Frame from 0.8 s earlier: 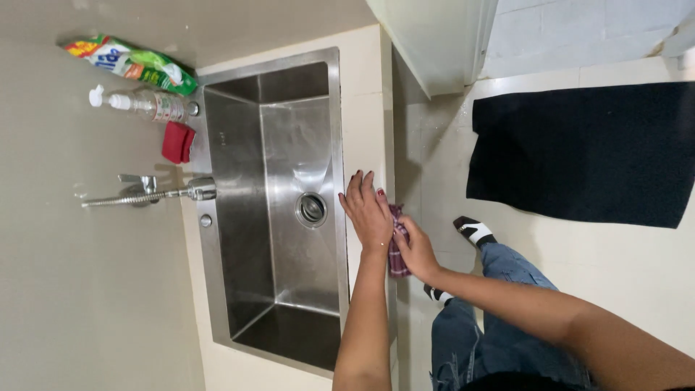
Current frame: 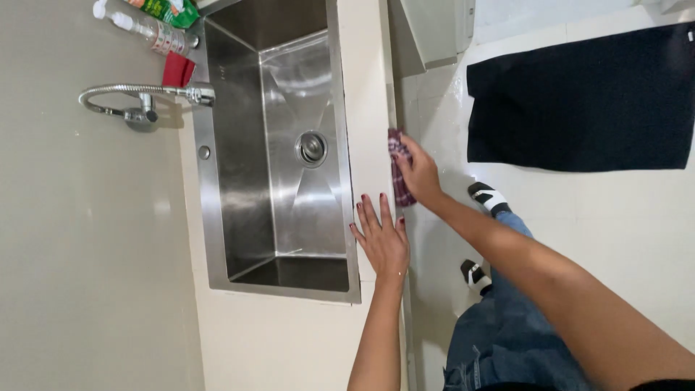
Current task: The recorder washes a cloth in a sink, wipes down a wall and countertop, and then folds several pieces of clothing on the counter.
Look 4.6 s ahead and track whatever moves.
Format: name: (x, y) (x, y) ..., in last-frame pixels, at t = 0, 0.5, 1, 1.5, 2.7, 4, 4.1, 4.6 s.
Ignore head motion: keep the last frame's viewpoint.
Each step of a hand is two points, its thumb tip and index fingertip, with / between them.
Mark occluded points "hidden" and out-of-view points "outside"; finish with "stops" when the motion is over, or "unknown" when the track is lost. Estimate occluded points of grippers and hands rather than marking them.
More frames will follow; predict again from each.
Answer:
maroon plaid cloth: (401, 168) (394, 161) (411, 220) (403, 212) (417, 301) (417, 281) (409, 277) (375, 344)
left hand: (401, 219)/(382, 193) (404, 231)/(370, 200) (402, 231)/(366, 201) (393, 218)/(367, 198) (395, 250)/(375, 222) (408, 317)/(386, 291) (388, 313)/(379, 293) outside/(340, 363)
right hand: (399, 163)/(403, 146) (391, 164)/(385, 154) (403, 202)/(407, 189) (397, 194)/(402, 188) (410, 284)/(409, 274) (405, 264)/(408, 257) (404, 267)/(406, 258) (360, 336)/(352, 322)

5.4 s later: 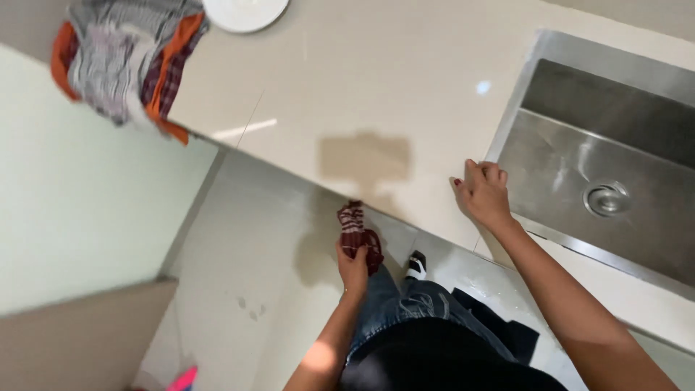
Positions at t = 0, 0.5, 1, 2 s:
maroon plaid cloth: (358, 236) (372, 207) (349, 200) (287, 167)
left hand: (367, 245)/(356, 233) (376, 210)/(377, 210) (361, 204)/(341, 198) (289, 170)/(281, 168)
right hand: (456, 184)/(467, 163) (428, 191)/(432, 165) (400, 186)/(399, 162) (306, 152)/(308, 129)

